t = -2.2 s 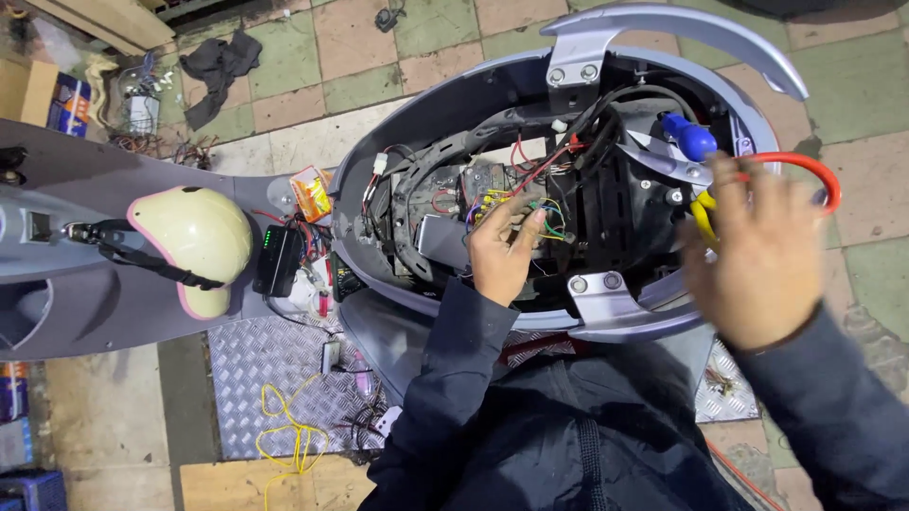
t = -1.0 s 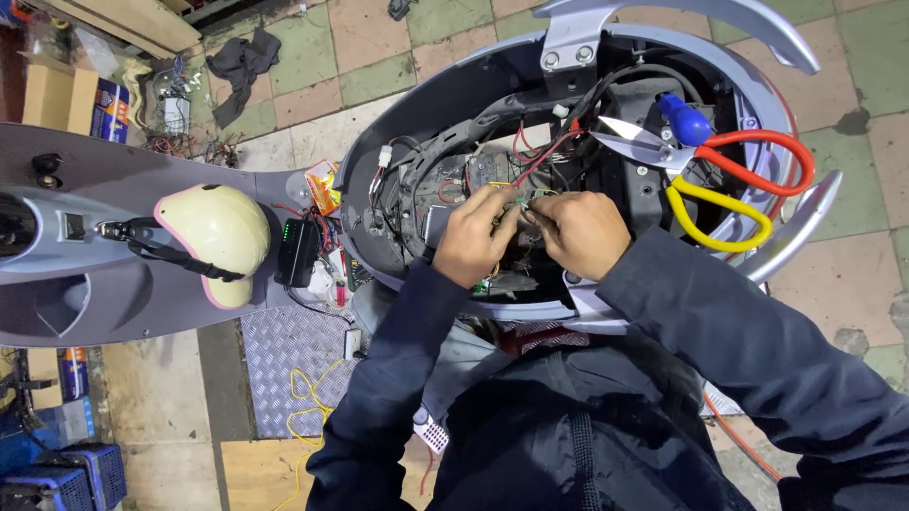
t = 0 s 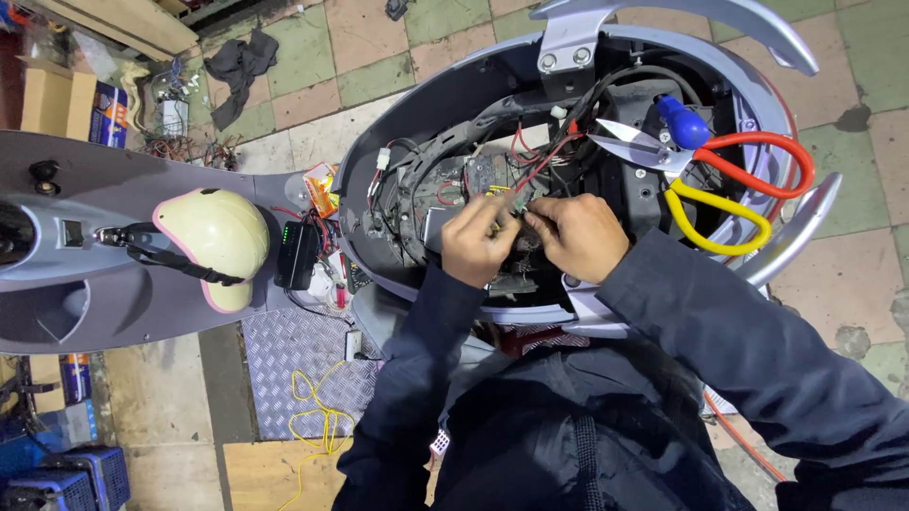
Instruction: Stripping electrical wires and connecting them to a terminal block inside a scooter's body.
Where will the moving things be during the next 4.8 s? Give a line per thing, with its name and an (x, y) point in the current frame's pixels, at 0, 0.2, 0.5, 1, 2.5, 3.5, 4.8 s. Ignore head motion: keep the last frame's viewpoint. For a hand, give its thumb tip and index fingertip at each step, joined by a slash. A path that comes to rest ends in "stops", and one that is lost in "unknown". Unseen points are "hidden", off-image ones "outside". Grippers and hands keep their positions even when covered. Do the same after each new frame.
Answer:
bunch of thin green, blue and yellow wires: (520, 207) (524, 203) (524, 204) (528, 218) (529, 218) (534, 208) (544, 207)
left hand: (502, 209)/(508, 201) (519, 208)/(516, 200) (519, 205)/(520, 200) (404, 171)/(405, 178) (516, 210)/(512, 229) (524, 197)/(521, 220) (540, 198)/(538, 194)
right hand: (532, 217)/(529, 214) (534, 214)/(531, 212) (531, 215)/(528, 211) (537, 224)/(533, 218) (542, 229)/(533, 225) (548, 222)/(541, 220) (546, 204)/(548, 196)

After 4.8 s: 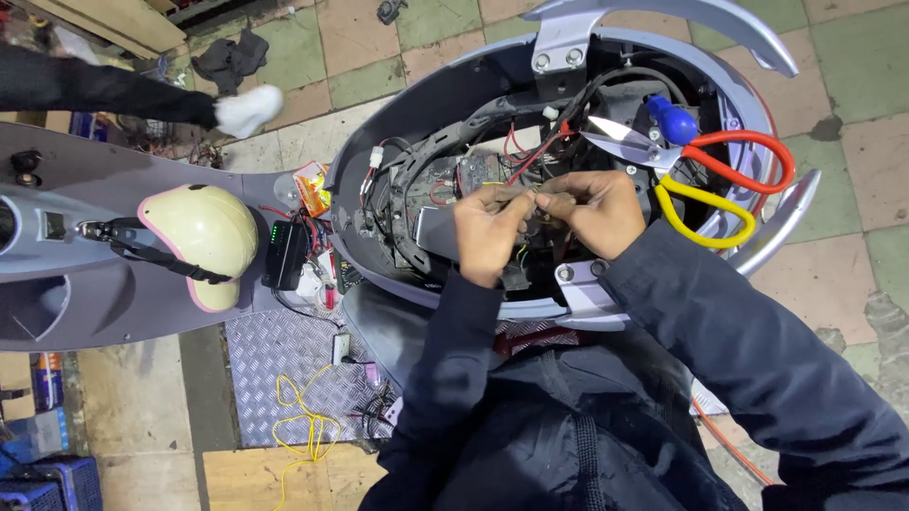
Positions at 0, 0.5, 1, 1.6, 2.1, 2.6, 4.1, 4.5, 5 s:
bunch of thin green, blue and yellow wires: (535, 203) (533, 203) (534, 206) (538, 202) (545, 197) (541, 204) (529, 217) (523, 227) (532, 214)
left hand: (531, 195)/(529, 191) (528, 198)/(524, 189) (529, 197)/(523, 189) (530, 199)/(522, 185) (537, 203)/(536, 195) (533, 208)/(532, 193) (518, 215)/(516, 210) (514, 233)/(516, 229) (512, 234)/(513, 236)
right hand: (538, 200)/(539, 192) (537, 203)/(536, 194) (533, 198)/(535, 193) (537, 197)/(540, 191) (551, 190)/(547, 186) (540, 192)/(536, 186) (531, 224)/(534, 215) (521, 238)/(521, 232) (525, 235)/(524, 229)

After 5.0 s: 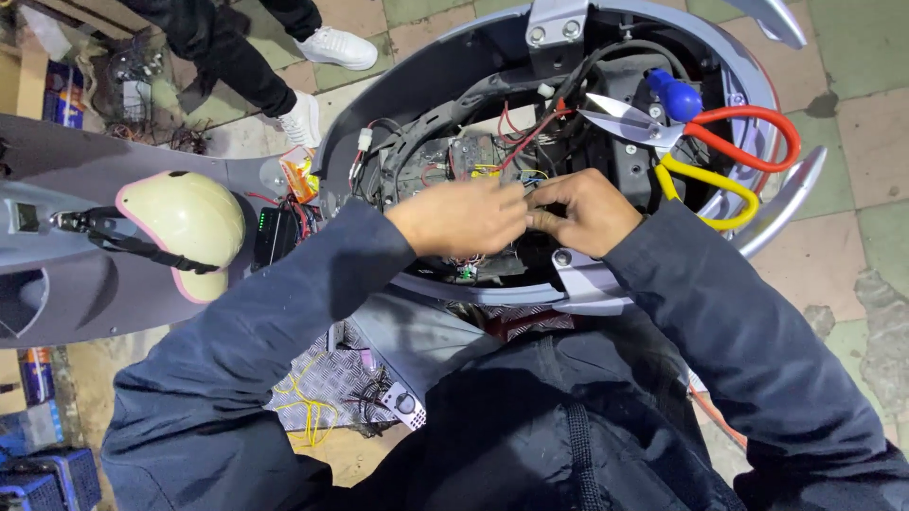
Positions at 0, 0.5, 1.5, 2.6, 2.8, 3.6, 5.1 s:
scissors with red and yellow handles: (680, 143) (680, 143) (680, 143) (680, 143) (680, 143) (680, 143) (634, 192)
left hand: (507, 217)/(509, 219) (501, 196)/(508, 196) (503, 188)/(507, 197) (460, 189)/(463, 194) (451, 195)/(445, 191) (509, 218)/(500, 205) (527, 204)/(532, 195)
right hand: (521, 217)/(520, 211) (521, 206)/(522, 207) (520, 202)/(517, 199) (526, 189)/(530, 193) (521, 189)/(525, 192) (522, 197)/(527, 191) (652, 230)/(639, 167)

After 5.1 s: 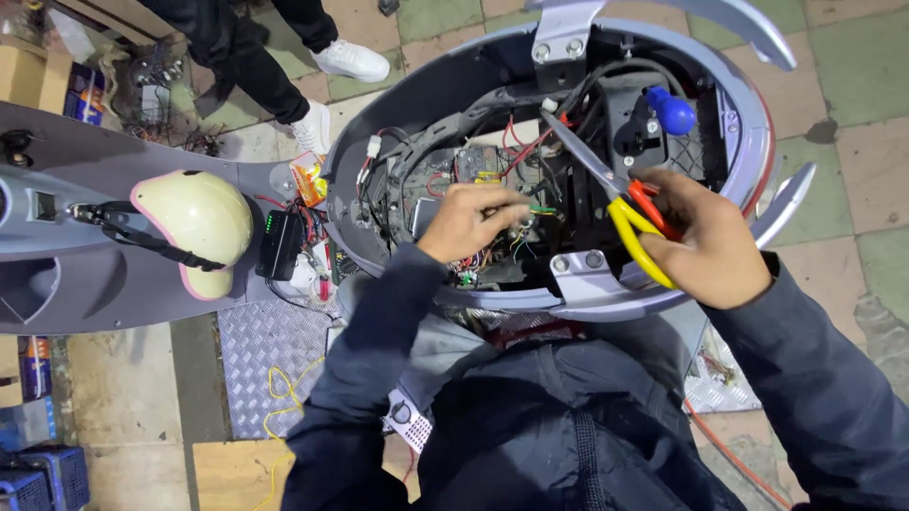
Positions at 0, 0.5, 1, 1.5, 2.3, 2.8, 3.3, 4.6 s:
scissors with red and yellow handles: (628, 202) (665, 207) (608, 224) (583, 223) (546, 198) (555, 223) (563, 215) (591, 211)
bunch of thin green, blue and yellow wires: (535, 212) (537, 169) (521, 179) (522, 190) (493, 192) (496, 196) (497, 193) (506, 195)
left hand: (527, 210)/(532, 203) (553, 175)/(566, 170) (522, 193)/(530, 200) (527, 203)/(532, 186) (487, 227)/(493, 221) (516, 206)/(493, 232) (514, 194)/(507, 212) (520, 203)/(519, 196)
right hand: (644, 238)/(634, 178) (644, 244)/(649, 190) (580, 245)/(608, 213) (570, 245)/(581, 201) (552, 209)/(538, 183) (555, 243)/(541, 203) (549, 233)/(550, 202) (587, 233)/(593, 195)

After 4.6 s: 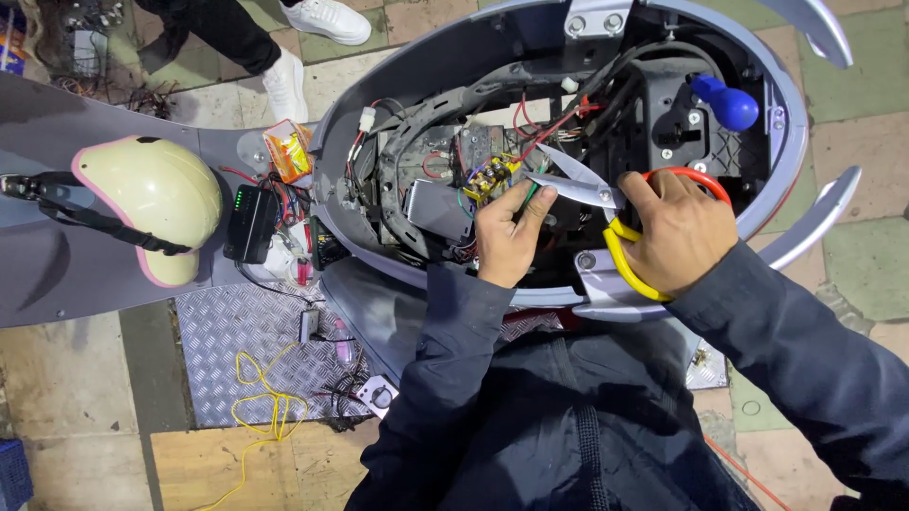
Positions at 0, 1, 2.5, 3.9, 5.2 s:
scissors with red and yellow handles: (625, 206) (727, 178) (724, 153) stops
bunch of thin green, blue and yellow wires: (534, 185) (563, 199) (561, 185) (563, 189) (570, 190)
left hand: (551, 194)/(546, 185) (554, 191)/(564, 183) (550, 176)/(546, 177) (553, 184)/(553, 173) (570, 191)/(573, 181)
right hand: (617, 228)/(626, 188) (704, 204)/(747, 137) (562, 195)/(573, 202) (566, 201)/(567, 199) (569, 182)/(564, 185)

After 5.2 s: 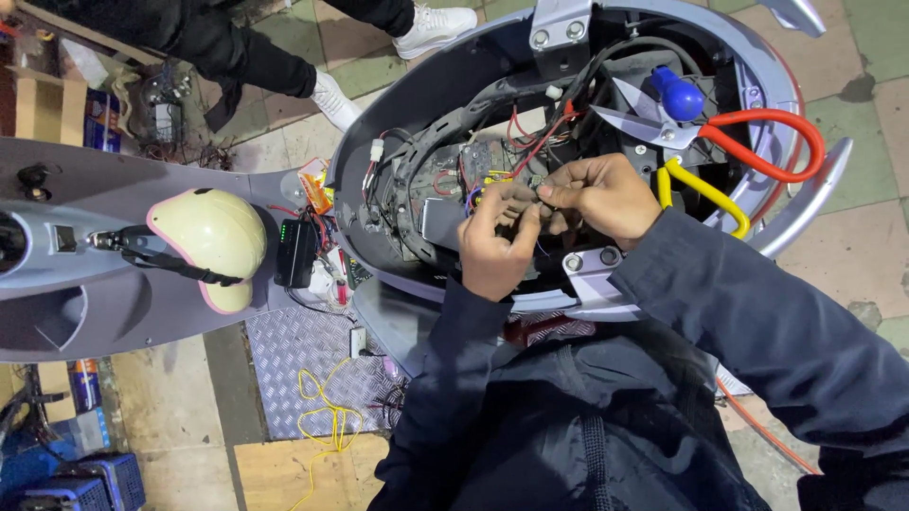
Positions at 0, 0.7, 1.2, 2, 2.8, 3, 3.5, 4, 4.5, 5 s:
bunch of thin green, blue and yellow wires: (537, 200) (530, 207) (521, 217) (519, 228) (529, 226) (531, 231) (528, 238) (539, 246) (528, 246) (526, 243)
left hand: (531, 203)/(531, 192) (528, 201)/(519, 203) (521, 238)/(519, 220) (513, 228)/(522, 246) (515, 237)/(520, 222) (511, 254)/(524, 233) (519, 244)/(510, 245) (512, 270)/(517, 259) (525, 245)/(512, 261) (522, 236)/(512, 258)
right hand: (539, 192)/(538, 195) (533, 207)/(535, 210) (530, 219)/(535, 226) (525, 227)/(530, 230) (532, 236)/(537, 239) (531, 244)/(539, 248) (528, 247)/(528, 253) (530, 261)/(538, 260) (526, 257)/(533, 260) (526, 254)/(543, 257)

